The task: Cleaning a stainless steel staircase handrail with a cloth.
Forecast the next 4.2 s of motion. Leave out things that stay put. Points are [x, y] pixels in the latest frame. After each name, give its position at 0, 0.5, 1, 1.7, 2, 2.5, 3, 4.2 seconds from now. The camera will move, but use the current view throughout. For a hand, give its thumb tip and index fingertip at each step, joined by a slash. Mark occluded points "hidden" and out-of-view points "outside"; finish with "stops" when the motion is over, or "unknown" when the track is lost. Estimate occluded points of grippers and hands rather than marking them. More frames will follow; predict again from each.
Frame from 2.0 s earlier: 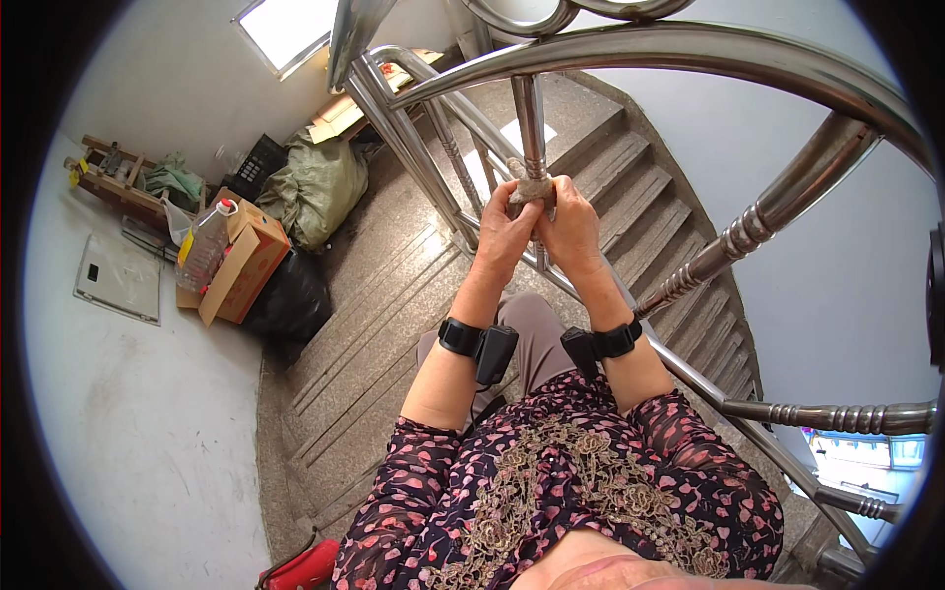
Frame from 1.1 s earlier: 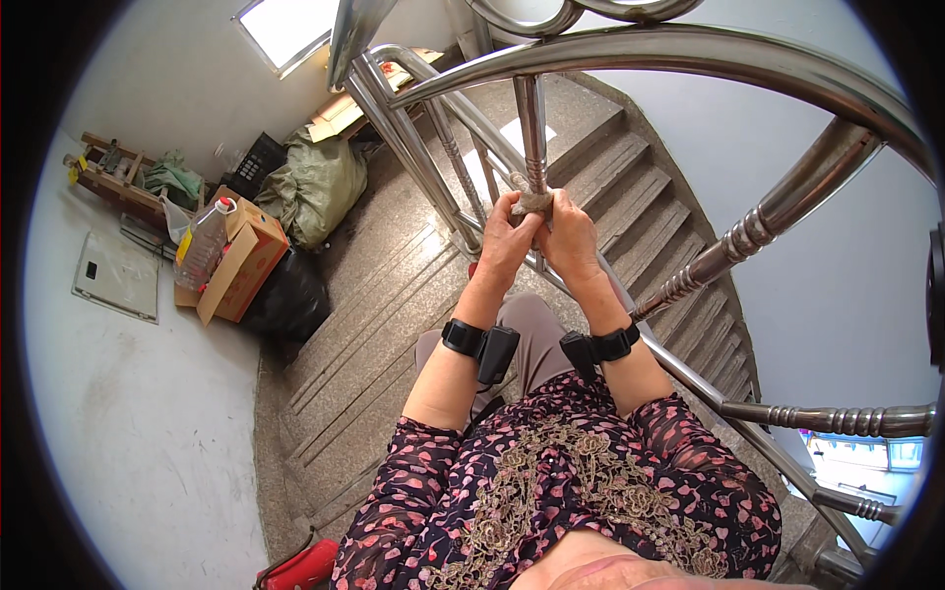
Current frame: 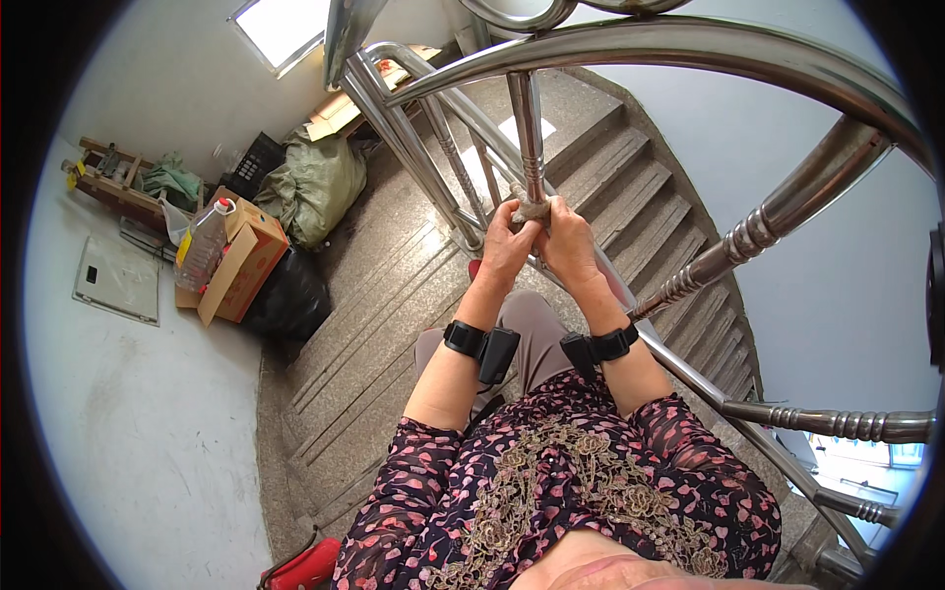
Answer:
gray-beige cleaning cloth: [532, 209] [532, 216] [532, 223] [544, 243] [545, 256] [548, 258] [543, 225] [673, 295]
left hand: [539, 222]/[527, 205] [538, 227]/[528, 211] [537, 234]/[529, 216] [536, 247]/[537, 232] [541, 267]/[539, 252] [541, 263]/[546, 253] [541, 231]/[545, 220] [653, 344]/[650, 256]
right hand: [535, 226]/[549, 209] [534, 231]/[546, 212] [533, 237]/[544, 223] [543, 248]/[552, 238] [546, 261]/[551, 243] [548, 266]/[552, 249] [542, 242]/[549, 225] [655, 313]/[708, 268]

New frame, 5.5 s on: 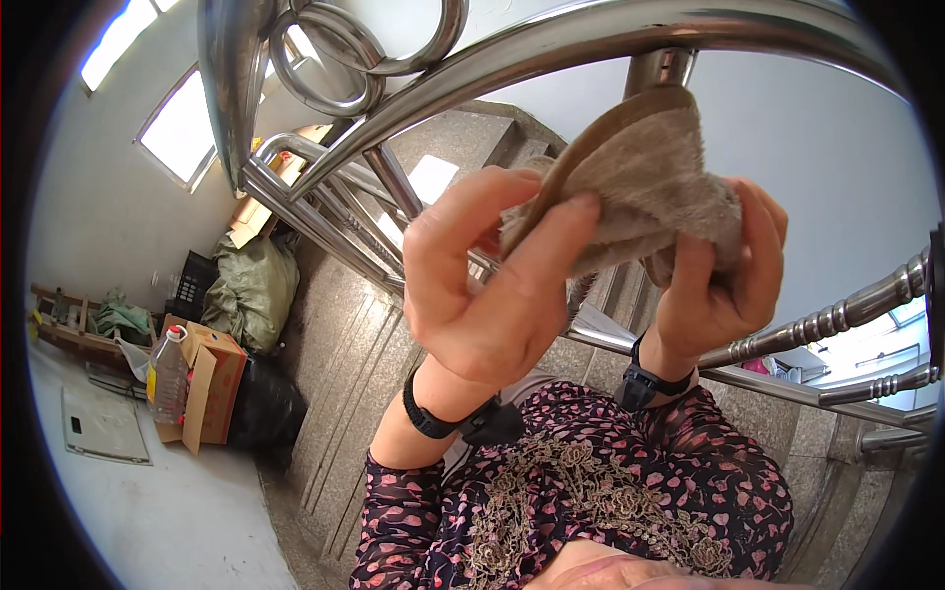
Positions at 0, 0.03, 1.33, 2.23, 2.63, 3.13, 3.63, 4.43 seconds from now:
gray-beige cleaning cloth: [628, 192] [643, 185] [611, 211] [580, 273] [567, 306] [565, 321] stops
left hand: [530, 239]/[588, 195] [532, 237]/[592, 197] [567, 255]/[568, 194] [568, 294]/[567, 262] [557, 321]/[558, 301] [549, 324]/[552, 314] [553, 325]/[559, 304] [552, 324]/[554, 312]
right hand: [692, 210]/[733, 165] [705, 212]/[749, 172] [589, 238]/[624, 183] [572, 288]/[582, 252] [563, 318]/[569, 288] [566, 328]/[568, 309] stops

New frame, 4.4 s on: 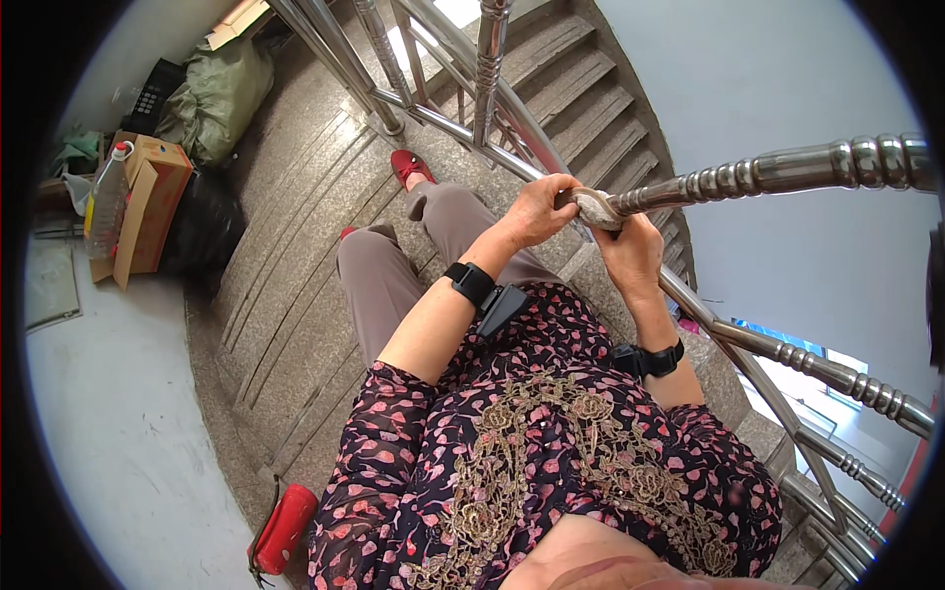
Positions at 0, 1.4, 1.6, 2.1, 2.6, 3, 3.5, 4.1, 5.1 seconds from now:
gray-beige cleaning cloth: [594, 209] [626, 202] [679, 192] [698, 174] [681, 176] [704, 163] [733, 135] [720, 141] [692, 150]
left hand: [574, 207]/[579, 193] [592, 193]/[598, 179] [638, 190]/[641, 165] [655, 170]/[658, 140] [659, 211]/[671, 179] [695, 224]/[726, 142] [763, 171]/[772, 84] [758, 169]/[758, 109] [731, 177]/[722, 121]
right hand: [591, 220]/[604, 198] [608, 210]/[632, 187] [652, 196]/[682, 166] [674, 181]/[703, 143] [652, 174]/[711, 142] [655, 187]/[724, 144] [709, 180]/[761, 146] [686, 179]/[741, 151] [667, 179]/[721, 155]

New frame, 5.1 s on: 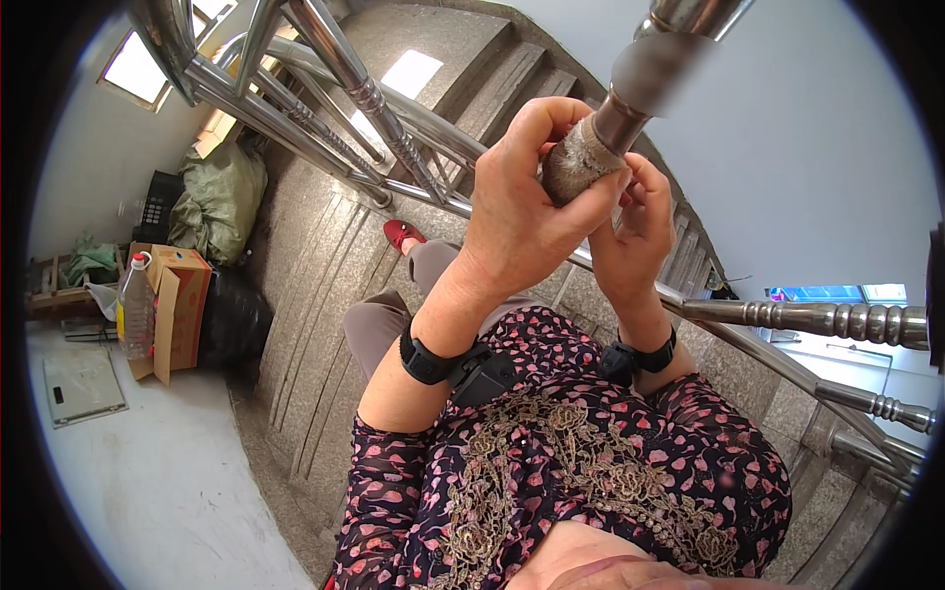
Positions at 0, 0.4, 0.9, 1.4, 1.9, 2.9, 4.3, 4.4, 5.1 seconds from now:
gray-beige cleaning cloth: [580, 162] [573, 170] [570, 173] [601, 190] [627, 124] [559, 232] [557, 224] [558, 220] outside
left hand: [615, 174]/[589, 125] [600, 180]/[581, 139] [599, 183]/[579, 144] [585, 179]/[572, 135] [608, 155]/[603, 73] [549, 234]/[551, 207] [549, 231]/[547, 199] [550, 229]/[548, 195] [654, 81]/outside
right hand: [576, 195]/[618, 152] [572, 200]/[609, 159] [573, 197]/[604, 161] [623, 207]/[643, 180] [625, 154]/[677, 91] [566, 235]/[570, 206] [577, 229]/[576, 202] [580, 227]/[579, 198] [737, 38]/outside

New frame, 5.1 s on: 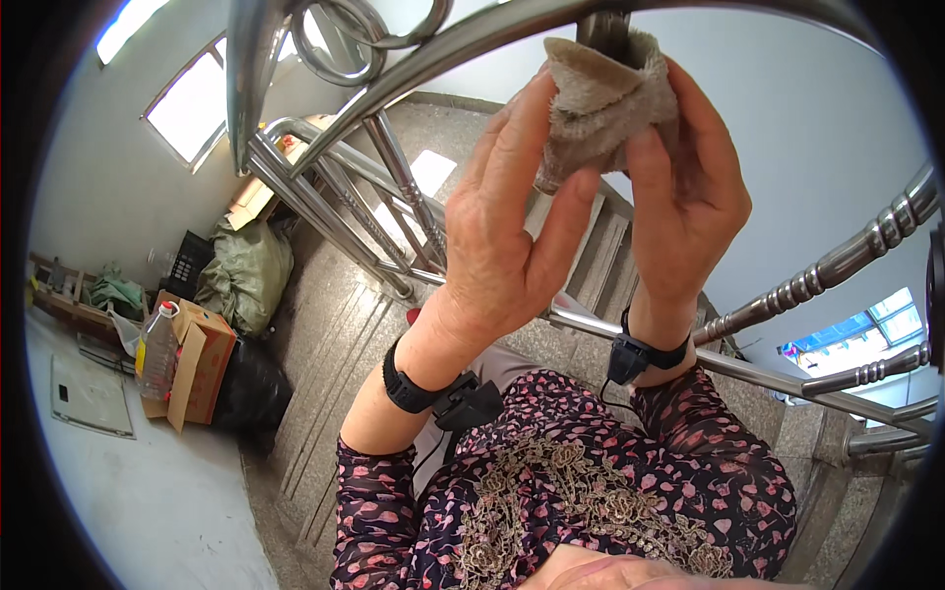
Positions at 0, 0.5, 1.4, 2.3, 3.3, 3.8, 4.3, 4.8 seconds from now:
gray-beige cleaning cloth: [605, 106] [627, 80] [603, 184] [589, 188] [587, 225] [587, 238] [566, 200] [586, 196]
left hand: [580, 174]/[544, 81] [590, 151]/[579, 72] [601, 248]/[576, 166] [576, 244]/[559, 178] [546, 199]/[541, 177] [523, 204]/[518, 186] [525, 156]/[509, 140] [554, 188]/[530, 152]
right hand: [629, 129]/[665, 70] [634, 82]/[676, 41] [612, 181]/[654, 147] [599, 199]/[635, 154] [621, 220]/[635, 170] [641, 246]/[653, 205] [590, 207]/[636, 143] [585, 219]/[617, 157]

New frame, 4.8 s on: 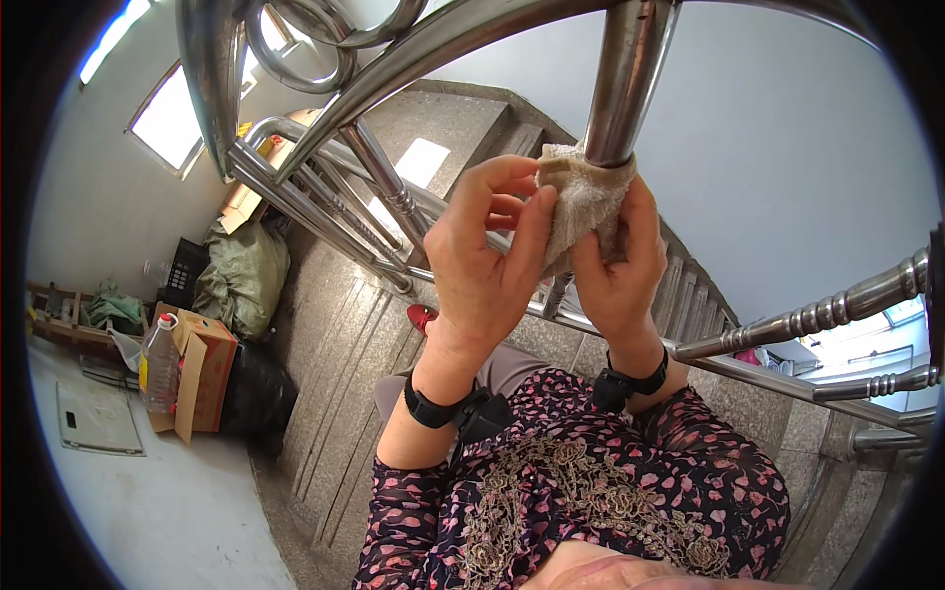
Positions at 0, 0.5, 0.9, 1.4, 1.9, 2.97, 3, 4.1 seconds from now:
gray-beige cleaning cloth: [582, 202] [589, 207] [582, 225] [576, 242] [572, 258] [570, 271] stops
left hand: [548, 197]/[521, 159] [575, 237]/[566, 178] [571, 246]/[567, 185] [573, 257]/[566, 204] [570, 272]/[562, 223] [556, 264]/[565, 237] [555, 264]/[564, 237] [551, 262]/[544, 253]
right hand: [582, 224]/[614, 159] [580, 226]/[599, 184] [575, 242]/[594, 197] [575, 254]/[592, 216] [572, 272]/[586, 232] [584, 278]/[594, 250] [584, 276]/[594, 249] [566, 283]/[586, 255]

